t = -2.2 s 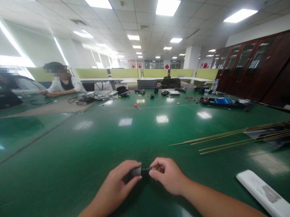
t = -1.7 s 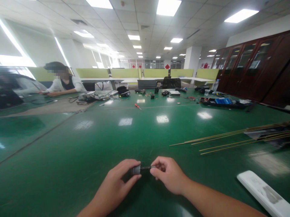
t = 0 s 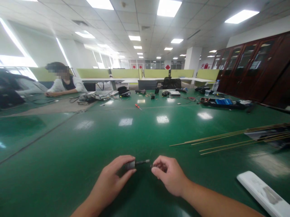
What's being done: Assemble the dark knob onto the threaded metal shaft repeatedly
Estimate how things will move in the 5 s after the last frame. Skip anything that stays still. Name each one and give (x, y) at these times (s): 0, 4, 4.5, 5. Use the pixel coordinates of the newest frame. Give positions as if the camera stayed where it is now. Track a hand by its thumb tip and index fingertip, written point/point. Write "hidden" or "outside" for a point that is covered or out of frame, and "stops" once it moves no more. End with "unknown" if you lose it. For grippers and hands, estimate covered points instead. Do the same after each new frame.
threaded metal shaft with gray cylindrical end: (134, 164) hidden (109, 172) (140, 171)
right hand: (152, 169)/(153, 170) (147, 198)/(142, 191) (142, 199)/(145, 191) (153, 177)/(151, 157)

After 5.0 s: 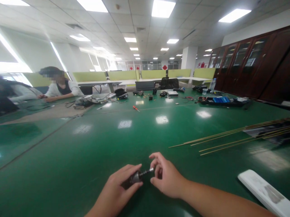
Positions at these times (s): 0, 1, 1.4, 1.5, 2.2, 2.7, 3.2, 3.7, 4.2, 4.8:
threaded metal shaft with gray cylindrical end: (138, 177) (143, 182) (142, 182) (142, 182) (143, 182) (142, 183) (142, 182) (141, 181) stops
left hand: (140, 181)/(143, 167) (143, 187)/(145, 178) (143, 186)/(144, 178) (143, 186)/(144, 178) (143, 186)/(145, 179) (143, 186)/(145, 179) (141, 186)/(143, 178) (140, 185)/(143, 177) (140, 185)/(142, 177) (139, 184)/(140, 175)
right hand: (153, 182)/(149, 161) (150, 186)/(147, 182) (149, 186)/(147, 182) (150, 186)/(147, 183) (150, 187)/(148, 183) (150, 187)/(149, 183) (149, 186)/(149, 183) (148, 185)/(150, 182) (148, 184)/(151, 183) (149, 183)/(150, 180)

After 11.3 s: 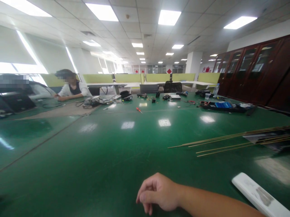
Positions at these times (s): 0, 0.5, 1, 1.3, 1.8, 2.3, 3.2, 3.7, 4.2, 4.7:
threaded metal shaft with gray cylindrical end: hidden hidden hidden (138, 166) (142, 173) stops
right hand: (137, 200)/(138, 204) (137, 203)/(138, 204) (149, 166)/(149, 159) (151, 174)/(151, 156) (150, 182)/(147, 170) (150, 179)/(147, 173) (148, 178)/(146, 174) (147, 177)/(146, 177) stops

